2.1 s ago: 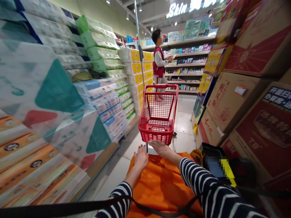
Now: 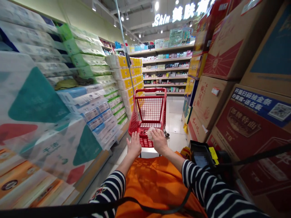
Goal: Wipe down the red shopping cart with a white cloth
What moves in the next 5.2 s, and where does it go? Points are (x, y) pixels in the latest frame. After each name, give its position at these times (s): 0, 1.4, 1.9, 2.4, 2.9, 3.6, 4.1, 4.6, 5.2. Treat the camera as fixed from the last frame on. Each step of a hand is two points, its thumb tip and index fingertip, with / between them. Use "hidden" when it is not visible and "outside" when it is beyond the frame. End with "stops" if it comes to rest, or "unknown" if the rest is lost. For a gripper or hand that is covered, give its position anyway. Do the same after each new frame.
red shopping cart: (148, 120) (152, 118) (152, 117) (152, 118) (152, 118) (153, 116) (150, 116) stops
white cloth: (151, 133) (156, 132) (165, 127) (164, 127) (161, 128) (151, 130) (161, 127) (159, 128) (162, 132)
left hand: (138, 143)/(139, 133) (146, 144)/(145, 133) (149, 143)/(148, 133) (147, 145)/(149, 133) (143, 144)/(143, 133) (145, 144)/(145, 132) (143, 142)/(143, 132) (145, 140)/(146, 130) (159, 134)/(159, 129)
right hand: (154, 138)/(150, 131) (157, 136)/(155, 129) (165, 134)/(163, 127) (165, 133)/(162, 127) (161, 131)/(159, 126) (153, 134)/(151, 128) (161, 130)/(160, 125) (159, 132)/(158, 126) (166, 135)/(166, 126)

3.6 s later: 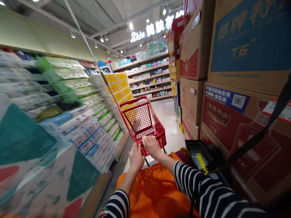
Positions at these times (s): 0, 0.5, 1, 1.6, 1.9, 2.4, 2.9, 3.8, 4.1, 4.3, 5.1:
red shopping cart: (144, 126) (141, 127) (142, 127) (140, 126) (141, 124) (141, 126) (140, 126) (141, 128) (143, 127) (144, 128) (138, 129)
white cloth: (145, 140) (153, 135) (152, 137) (155, 140) (150, 143) (148, 144) (156, 142) (142, 148) (152, 146) (159, 145) (150, 139)
left hand: (141, 156)/(139, 144) (138, 155)/(137, 144) (140, 152)/(140, 142) (152, 143)/(152, 137) (149, 146)/(148, 140) (146, 145)/(145, 140) (152, 144)/(154, 138) (138, 150)/(140, 145) (148, 148)/(150, 144) (156, 147)/(158, 142) (149, 140)/(151, 135)
right hand: (147, 144)/(144, 139) (154, 138)/(152, 133) (152, 140)/(151, 135) (160, 142)/(157, 133) (158, 143)/(156, 134) (160, 142)/(158, 132) (160, 141)/(157, 133) (156, 144)/(154, 137) (162, 139)/(162, 132) (167, 133)/(168, 127) (161, 142)/(160, 134)

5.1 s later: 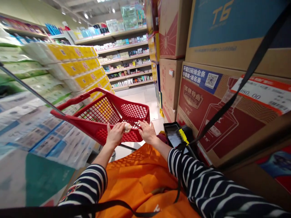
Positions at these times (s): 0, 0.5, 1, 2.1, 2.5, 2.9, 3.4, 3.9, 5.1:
red shopping cart: (111, 118) (105, 121) (105, 125) (107, 126) stops
white cloth: (127, 127) (123, 126) (120, 127) (112, 128) (80, 131) (106, 128) (123, 125) (118, 126) (136, 128)
left hand: (125, 129)/(128, 124) (120, 128)/(123, 122) (116, 128)/(120, 123) (106, 131)/(110, 125) (75, 132)/(78, 126) (102, 131)/(104, 124) (119, 128)/(122, 122) (114, 128)/(116, 123) (115, 134)/(110, 124)
right hand: (138, 129)/(138, 121) (139, 130)/(138, 122) (136, 132)/(135, 123) (131, 132)/(130, 121) (132, 132)/(131, 121) (133, 131)/(132, 120) (131, 133)/(128, 122) (127, 133)/(123, 123) (136, 125)/(135, 119)

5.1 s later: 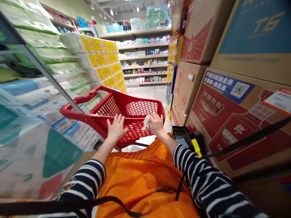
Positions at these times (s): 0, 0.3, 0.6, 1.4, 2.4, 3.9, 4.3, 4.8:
white cloth: (146, 124) (133, 124) (156, 115) (152, 118) (143, 118) (148, 120) (108, 117) (100, 116)
right hand: (147, 121)/(146, 115) (132, 124)/(132, 116) (156, 116)/(153, 112) (155, 119)/(152, 113) (145, 122)/(142, 116) (153, 127)/(151, 116) (151, 127)/(148, 117) (150, 127)/(146, 119)

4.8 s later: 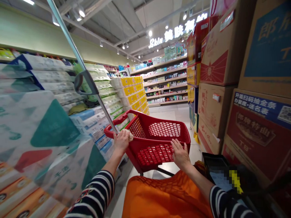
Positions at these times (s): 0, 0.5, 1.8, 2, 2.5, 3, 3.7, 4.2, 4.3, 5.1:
white cloth: (130, 137) (151, 141) (117, 140) (102, 117) (109, 125) (110, 128) (122, 137) (131, 142) (133, 137) (154, 149)
left hand: (128, 137)/(130, 133) (147, 141)/(149, 136) (115, 144)/(119, 139) (110, 149)/(111, 145) (114, 150)/(110, 141) (117, 157)/(114, 147) (123, 160)/(120, 151) (128, 160)/(127, 150) (131, 159)/(129, 149) (148, 162)/(147, 149)
right hand: (176, 152)/(170, 142) (175, 152)/(171, 142) (122, 142)/(114, 137) (107, 121)/(99, 119) (112, 130)/(109, 129) (114, 136)/(110, 135) (125, 146)/(120, 145) (135, 152)/(129, 151) (136, 147)/(130, 145) (156, 157)/(150, 154)

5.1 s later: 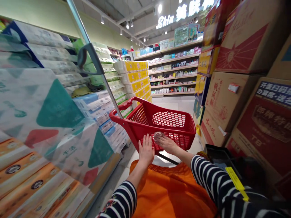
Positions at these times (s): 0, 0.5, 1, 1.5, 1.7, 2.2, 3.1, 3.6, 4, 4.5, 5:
white cloth: (157, 137) (165, 134) (178, 132) (182, 140) (185, 136) (174, 129) (158, 139) (148, 132) (141, 132) (138, 140) (129, 133)
left hand: (151, 149)/(151, 136) (160, 148)/(160, 135) (167, 151)/(167, 138) (171, 153)/(170, 140) (173, 152)/(174, 139) (163, 146)/(162, 135) (151, 149)/(150, 137) (143, 146)/(141, 134) (137, 147)/(135, 136) (131, 148)/(128, 137) (127, 147)/(124, 136)
right hand: (160, 144)/(154, 142) (170, 142)/(164, 138) (183, 140)/(176, 136) (187, 146)/(180, 141) (189, 143)/(182, 138) (179, 137)/(172, 132) (158, 146)/(154, 144) (151, 138)/(144, 136) (146, 142)/(140, 141) (138, 144)/(134, 144) (131, 141)/(128, 141)

